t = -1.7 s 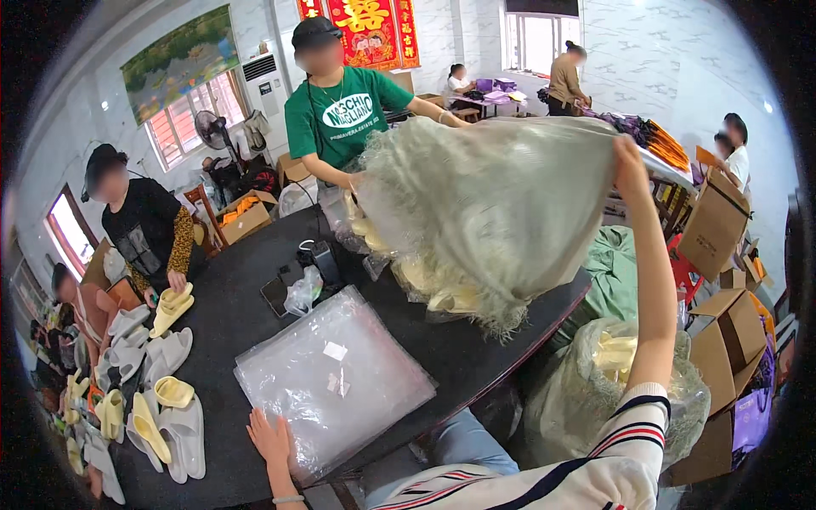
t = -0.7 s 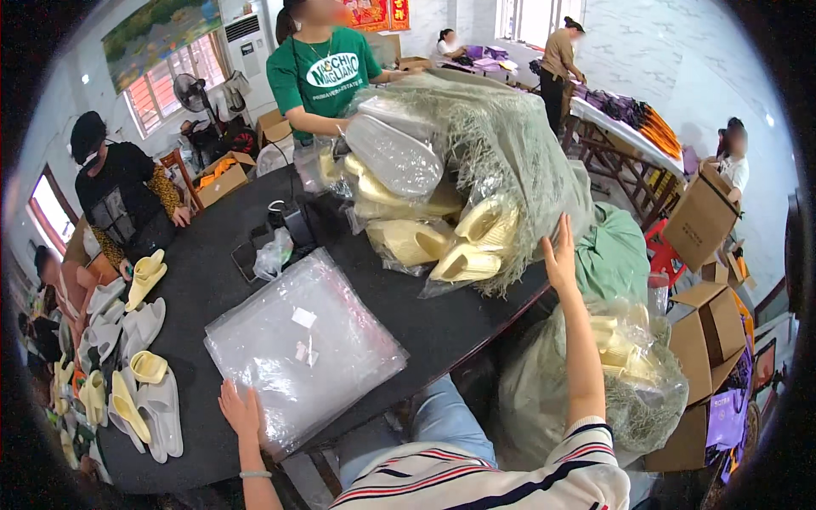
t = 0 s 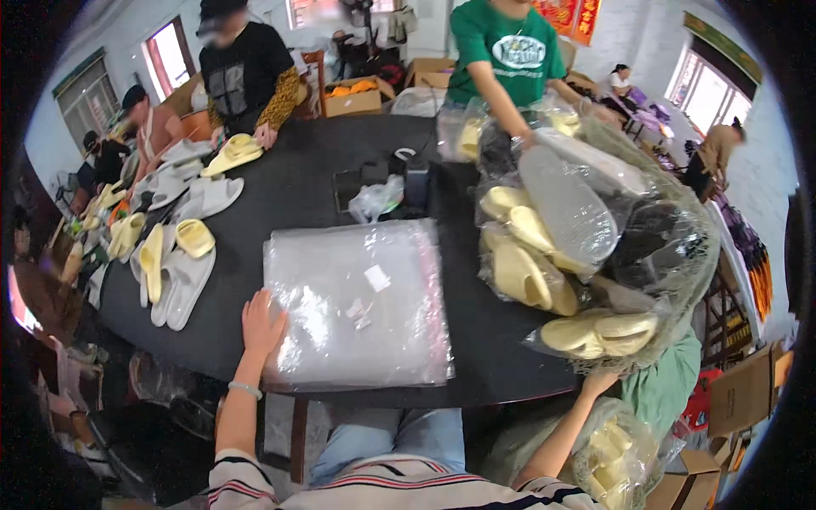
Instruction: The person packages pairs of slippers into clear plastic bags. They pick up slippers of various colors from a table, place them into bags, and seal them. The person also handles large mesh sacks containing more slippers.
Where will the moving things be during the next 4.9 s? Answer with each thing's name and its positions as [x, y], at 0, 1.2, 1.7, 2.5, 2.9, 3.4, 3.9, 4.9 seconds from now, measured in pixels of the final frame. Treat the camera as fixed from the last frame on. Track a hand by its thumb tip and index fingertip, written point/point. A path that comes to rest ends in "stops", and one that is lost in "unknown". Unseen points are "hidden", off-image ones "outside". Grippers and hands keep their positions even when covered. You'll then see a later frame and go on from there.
large green mesh sack: [637, 236] [630, 253] stops
pair of yellow slippers: [599, 334] [599, 334] [599, 334] [599, 334] [591, 352] [458, 360] [329, 318] [329, 318]
clear plastic slipper bag: [593, 334] [593, 334] [593, 334] [593, 334] [587, 355] [469, 382] [359, 302] [340, 304]
left hand: [282, 315]/[266, 293] [311, 282]/[295, 258] [308, 283]/[293, 261] [306, 281]/[293, 262] [308, 281]/[296, 261] [305, 281]/[295, 259] [272, 284]/[288, 280] [273, 293]/[263, 278]
right hand: [602, 353]/[627, 353] [443, 315]/[429, 304] [455, 306]/[455, 287] [623, 350]/[625, 325] [643, 351]/[640, 338] [505, 310]/[487, 284] [378, 293]/[364, 236] [455, 280]/[431, 290]

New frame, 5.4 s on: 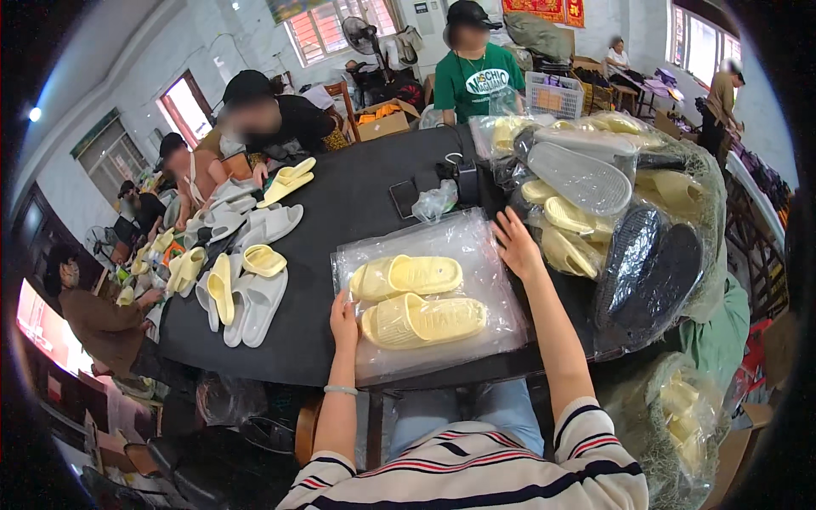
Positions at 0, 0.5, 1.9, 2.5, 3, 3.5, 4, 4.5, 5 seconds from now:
pair of yellow slippers: [416, 300] [416, 300] [516, 258] [463, 262] [441, 294] [437, 293] [430, 290] [338, 283] [304, 296]
left hand: [348, 304]/[343, 292] [351, 303]/[349, 291] [348, 302]/[352, 293] [354, 306]/[354, 293] [353, 310]/[349, 294] [454, 319]/[446, 294] [456, 297]/[448, 275] [354, 280]/[346, 277] [349, 316]/[326, 302]
right hand: [511, 223]/[506, 212] [509, 262]/[480, 266] [530, 253]/[526, 242] [502, 258]/[504, 231] [462, 294]/[470, 272] [492, 299]/[491, 286] [493, 296]/[490, 285] [490, 305]/[489, 289] [490, 307]/[490, 290]

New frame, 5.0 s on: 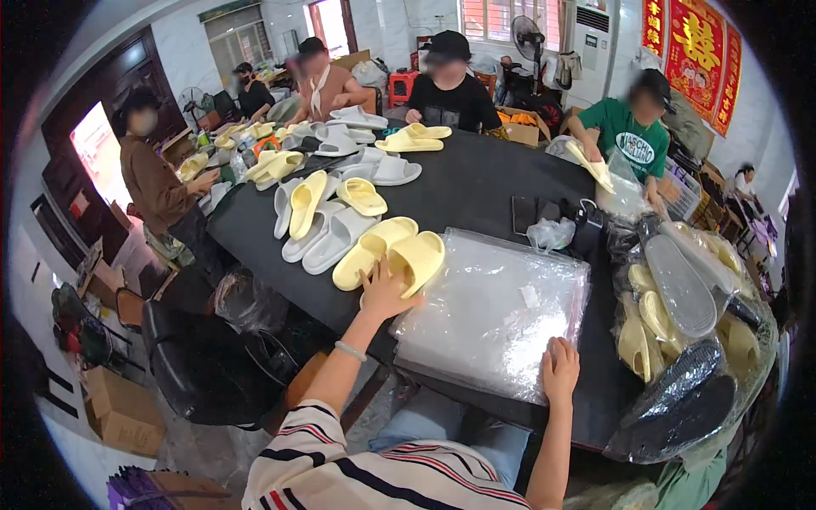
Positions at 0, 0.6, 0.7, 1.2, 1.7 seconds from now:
pair of yellow slippers: [393, 255] [362, 238] [356, 234] [314, 219] [312, 216]
left hand: [420, 294]/[404, 269] [388, 267]/[366, 246] [380, 261]/[360, 242] [334, 238]/[318, 225] [335, 241]/[318, 223]

